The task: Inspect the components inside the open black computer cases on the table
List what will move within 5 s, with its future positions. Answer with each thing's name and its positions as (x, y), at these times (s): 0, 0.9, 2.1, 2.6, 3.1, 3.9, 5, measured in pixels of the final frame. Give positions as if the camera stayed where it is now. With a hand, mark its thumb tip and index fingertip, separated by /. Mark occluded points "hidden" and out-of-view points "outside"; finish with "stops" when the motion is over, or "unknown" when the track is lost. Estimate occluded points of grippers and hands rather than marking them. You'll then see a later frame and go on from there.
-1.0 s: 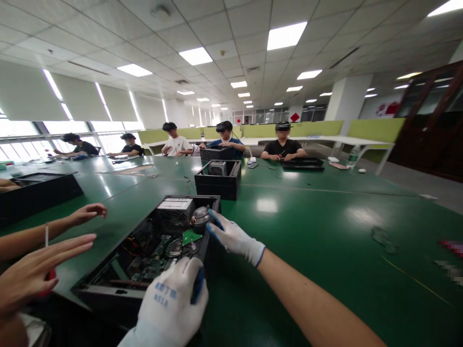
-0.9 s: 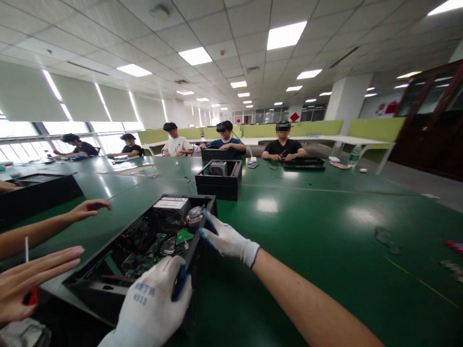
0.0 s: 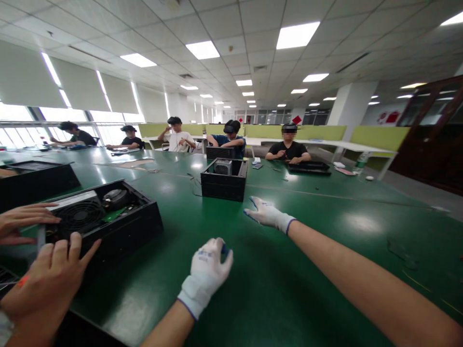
black computer case with grey power supply and red expansion card: (224, 179) (223, 180) (277, 244) (308, 300) (315, 311) (325, 316) (332, 316)
round CPU cooler fan with blue blades: hidden hidden (300, 272) (300, 272) (300, 272) (279, 263) (324, 256)
left hand: (228, 247)/(228, 248) (243, 261)/(245, 259) (258, 265)/(251, 260) outside outside outside (309, 300)/(307, 278)
right hand: (245, 210)/(251, 197) (231, 183)/(233, 178) (314, 296)/(317, 292) outside unknown

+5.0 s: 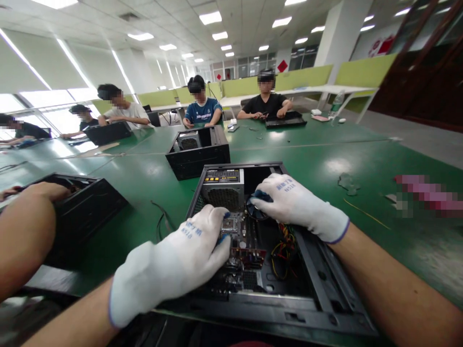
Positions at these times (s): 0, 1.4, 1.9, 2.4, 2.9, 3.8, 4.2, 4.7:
round CPU cooler fan with blue blades: (259, 201) (267, 199) stops
left hand: (222, 240)/(229, 223) (231, 226)/(233, 219) (230, 228)/(234, 219) (229, 228)/(233, 218) (231, 227)/(234, 216) (233, 227)/(235, 214) (230, 228)/(236, 216) (230, 236)/(235, 215)

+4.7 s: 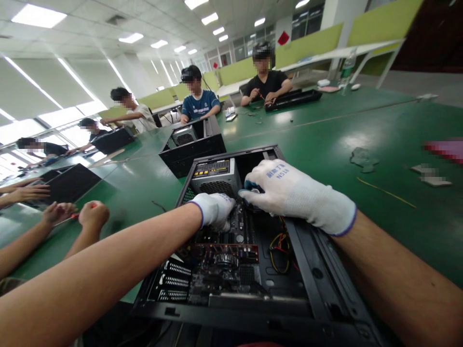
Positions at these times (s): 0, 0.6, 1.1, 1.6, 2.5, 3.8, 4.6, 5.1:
black computer case with grey power supply and red expansion card: (240, 244) (232, 239) (140, 232) (107, 231) (44, 227) stops
black computer case with grey power supply and green RAM: (193, 146) (193, 146) (193, 146) (193, 146) (193, 146) (207, 175) (225, 220) (222, 235)
round CPU cooler fan with blue blades: (254, 188) (245, 196) (245, 196) hidden hidden hidden hidden hidden
left hand: (227, 230)/(233, 207) (228, 229)/(223, 225) (192, 276)/(187, 237) (146, 242)/(143, 226) (193, 211)/(190, 204) (170, 204)/(167, 195) (183, 253)/(171, 267) (184, 282)/(167, 302)
right hand: (242, 194)/(252, 189) (291, 199)/(281, 173) unknown

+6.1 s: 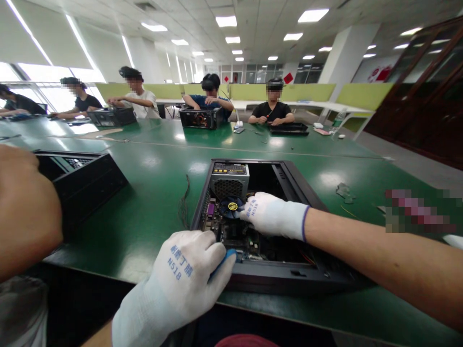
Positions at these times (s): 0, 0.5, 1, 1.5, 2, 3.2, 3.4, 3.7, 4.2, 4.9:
round CPU cooler fan with blue blades and yellow label: (232, 207) (232, 207) (231, 206) (249, 201) (266, 198) (297, 195) (296, 195) (296, 195) (293, 198) (291, 197)
left hand: (230, 254)/(215, 269) (230, 254)/(218, 269) (230, 254)/(217, 269) (231, 254)/(218, 268) (228, 252)/(217, 267) (234, 220)/(237, 208) (232, 220)/(235, 208) (236, 216)/(235, 209) (233, 218)/(233, 211) (233, 219)/(233, 210)
right hand: (253, 225)/(248, 222) (264, 230)/(259, 225) (243, 215)/(242, 214) (260, 221)/(258, 217) (258, 212)/(264, 206) (278, 204)/(279, 201) stops

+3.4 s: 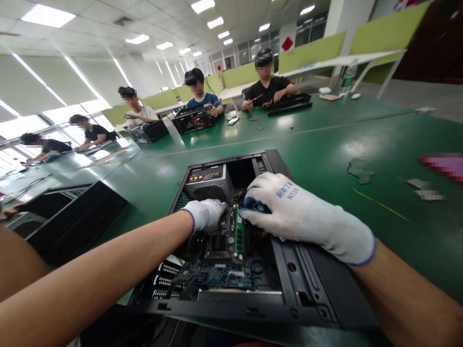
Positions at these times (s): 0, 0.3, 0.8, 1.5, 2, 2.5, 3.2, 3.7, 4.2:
round CPU cooler fan with blue blades and yellow label: (255, 203) (256, 204) (255, 206) (255, 205) (256, 205) (255, 205) (256, 204) (258, 203) (242, 209)
left hand: (219, 228)/(224, 213) (222, 224)/(223, 215) (219, 226)/(222, 216) (220, 227)/(221, 216) (221, 227)/(222, 215) (213, 220)/(219, 208) (222, 228)/(224, 216) (224, 228)/(224, 205) (225, 220)/(222, 220)
right hand: (243, 215)/(252, 209) (242, 215)/(251, 209) (242, 215)/(252, 209) (242, 216)/(252, 211) (242, 215)/(253, 210) (242, 215)/(252, 210) (243, 214)/(251, 208) (242, 212)/(251, 205) (294, 204)/(285, 186)

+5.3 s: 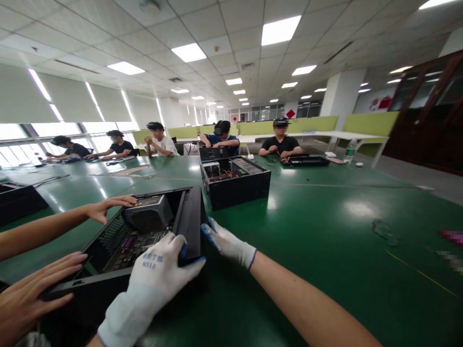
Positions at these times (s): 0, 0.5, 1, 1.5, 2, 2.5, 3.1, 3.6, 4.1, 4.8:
black computer case with grey power supply and green RAM: (141, 251) (113, 219) stops
black computer case with blue motherboard and orange cables: (234, 181) (234, 181) (237, 179) (236, 180) (241, 191) (253, 220) (278, 255) (291, 291) (293, 290) (287, 305)
square black CPU cooler fan: hidden hidden hidden hidden hidden (274, 249) (274, 249) (274, 249) (274, 249) (263, 250)
left hand: (199, 255)/(183, 253) (208, 229)/(206, 229) (227, 196)/(227, 188) (232, 187)/(228, 181) (242, 192)/(233, 193) (257, 233)/(245, 233) (272, 313)/(269, 298) unknown
right hand: (202, 228)/(206, 218) (272, 250)/(268, 239) (272, 259)/(269, 242) (272, 260)/(269, 244) (270, 262)/(269, 245) (277, 225)/(278, 214) (322, 297)/(330, 304) outside outside/(360, 335) (271, 269)/(265, 248)

